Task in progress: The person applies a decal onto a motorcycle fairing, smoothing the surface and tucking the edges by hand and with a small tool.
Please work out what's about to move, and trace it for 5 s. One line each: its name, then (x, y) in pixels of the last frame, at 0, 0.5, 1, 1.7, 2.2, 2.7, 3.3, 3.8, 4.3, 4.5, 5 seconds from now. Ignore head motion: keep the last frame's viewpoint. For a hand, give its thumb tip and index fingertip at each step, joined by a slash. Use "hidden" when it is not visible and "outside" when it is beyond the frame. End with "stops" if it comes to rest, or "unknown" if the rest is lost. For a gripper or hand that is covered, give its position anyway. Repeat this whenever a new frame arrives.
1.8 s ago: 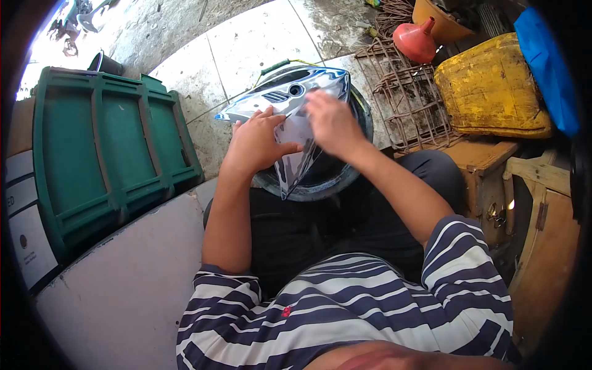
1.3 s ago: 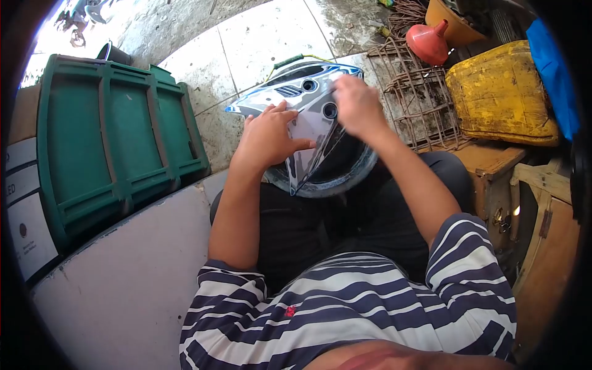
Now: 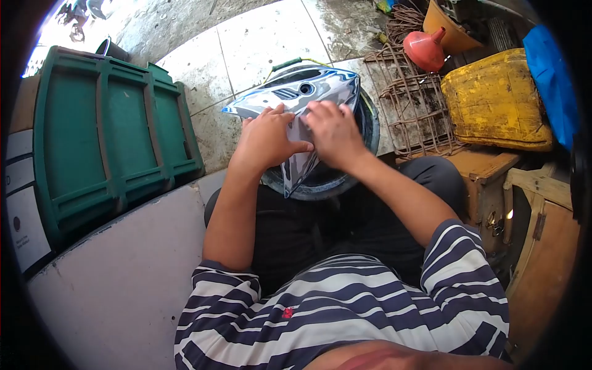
left hand: (309, 150)/(289, 116) (308, 149)/(288, 115) (305, 152)/(289, 116) (293, 143)/(275, 115) (296, 144)/(275, 117) (293, 140)/(271, 115) (283, 134)/(273, 118) (279, 130)/(273, 110) (279, 133)/(275, 111) (275, 134)/(274, 112) (282, 133)/(275, 113)
right hand: (317, 122)/(315, 114) (339, 97)/(336, 95) (328, 113)/(323, 107) (329, 116)/(325, 108) (318, 133)/(310, 123) (338, 104)/(330, 96) (318, 129)/(312, 119) (344, 102)/(339, 97) (325, 123)/(319, 114) (341, 101)/(337, 93) (338, 109)/(334, 99)

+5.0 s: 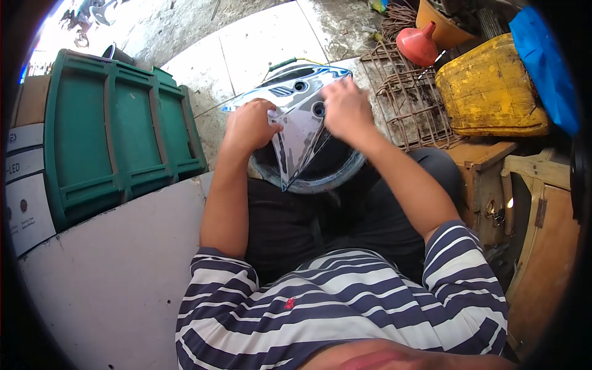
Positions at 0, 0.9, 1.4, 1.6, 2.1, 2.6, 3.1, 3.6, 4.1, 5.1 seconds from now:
right hand: (330, 103)/(327, 95) (316, 114)/(310, 108) (327, 98)/(325, 92) (319, 108)/(315, 100) (332, 101)/(329, 94) (310, 124)/(301, 115) (320, 106)/(317, 100) (326, 101)/(324, 95) (310, 123)/(304, 112) (311, 120)/(307, 109)

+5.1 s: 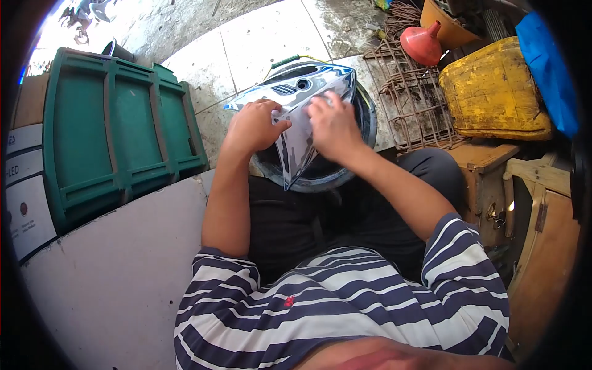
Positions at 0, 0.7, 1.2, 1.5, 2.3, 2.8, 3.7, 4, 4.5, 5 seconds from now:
small folded brown sandpaper: hidden hidden (341, 77) (356, 63) (327, 96) (341, 86) (334, 83) (337, 78) (325, 88) (338, 76)
left hand: (286, 122)/(275, 109) (285, 122)/(276, 106) (288, 124)/(276, 106) (290, 125)/(276, 106) (294, 127)/(283, 112) (296, 130)/(292, 96) (304, 133)/(296, 100) (305, 135)/(295, 101) (306, 133)/(295, 98) (291, 132)/(294, 102)
right hand: (314, 119)/(310, 107) (330, 115)/(326, 105) (351, 75)/(353, 73) (356, 66)/(358, 63) (331, 101)/(330, 96) (338, 92)/(339, 87) (334, 91)/(336, 82) (338, 86)/(343, 81) (331, 95)/(330, 84) (342, 86)/(342, 76)

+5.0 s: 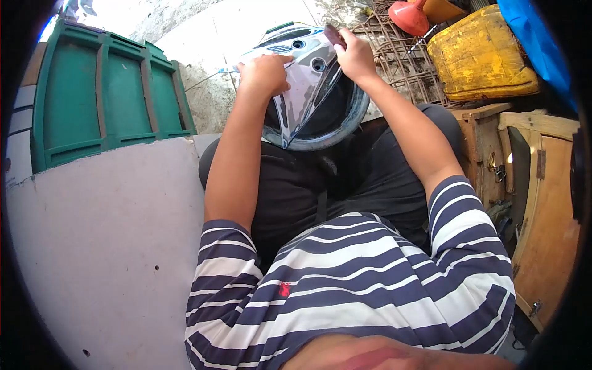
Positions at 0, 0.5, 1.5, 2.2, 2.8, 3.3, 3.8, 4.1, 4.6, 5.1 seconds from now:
small folded brown sandpaper: (333, 36) (330, 38) (329, 36) (321, 41) (319, 48) (324, 40) (325, 38) (323, 39) (326, 41) (330, 40)
right hand: (336, 45)/(336, 36) (333, 46)/(333, 39) (332, 46)/(329, 32) (329, 47)/(323, 36) (328, 48)/(320, 37) (330, 48)/(329, 38) (330, 45)/(329, 35) (329, 45)/(329, 35) (327, 50)/(329, 37) (332, 51)/(334, 36)

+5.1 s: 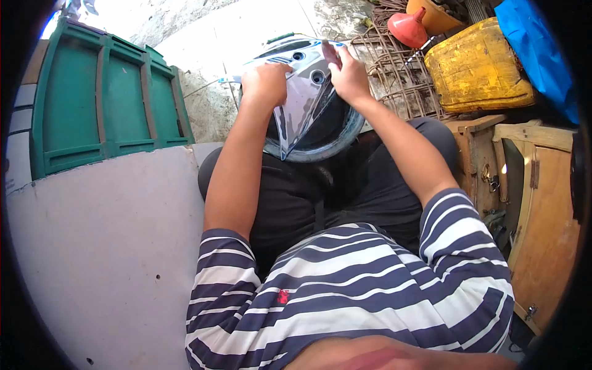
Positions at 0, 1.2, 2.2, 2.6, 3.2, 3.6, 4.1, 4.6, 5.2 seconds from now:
small folded brown sandpaper: (330, 53) (334, 47) (330, 47) (328, 39) (331, 56) (327, 48) (323, 52) (324, 51) (320, 61)
left hand: (280, 101)/(289, 72) (281, 102)/(289, 72) (278, 96)/(289, 72) (280, 102)/(288, 71) (282, 99)/(288, 72) (288, 96)/(289, 73) (288, 90)/(284, 78) (279, 95)/(285, 74) (280, 91)/(285, 71)
right hand: (332, 64)/(334, 49) (330, 56)/(334, 44) (329, 57)/(332, 45) (327, 51)/(330, 40) (331, 67)/(332, 58) (331, 58)/(329, 53) (328, 62)/(327, 56) (327, 62)/(326, 55) (328, 72)/(326, 69)

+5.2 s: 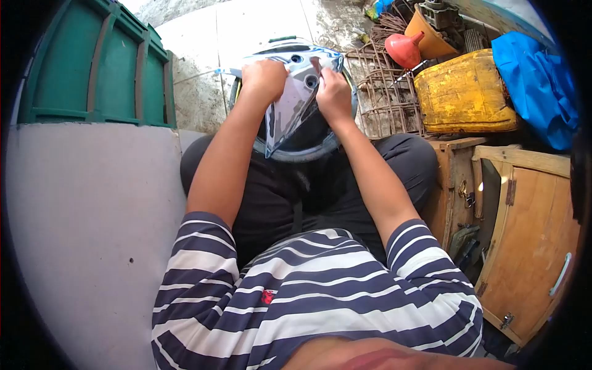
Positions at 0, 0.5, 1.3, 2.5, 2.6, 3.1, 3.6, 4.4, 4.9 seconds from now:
small folded brown sandpaper: (317, 67) (319, 69) (323, 55) (329, 63) (327, 67) (330, 70) (319, 78) (325, 72) (330, 65)
left hand: (274, 89)/(282, 71) (275, 94)/(284, 73) (274, 96)/(284, 74) (283, 94)/(283, 74) (286, 95)/(284, 74) (291, 101)/(282, 74) (293, 103)/(281, 78) (298, 99)/(279, 79) (297, 98)/(279, 81)
right hand: (324, 78)/(322, 74) (324, 81)/(322, 75) (325, 67)/(324, 62) (331, 67)/(330, 63) (330, 72)/(328, 69) (335, 77)/(333, 70) (327, 84)/(322, 78) (328, 76)/(325, 69) (331, 74)/(327, 67)

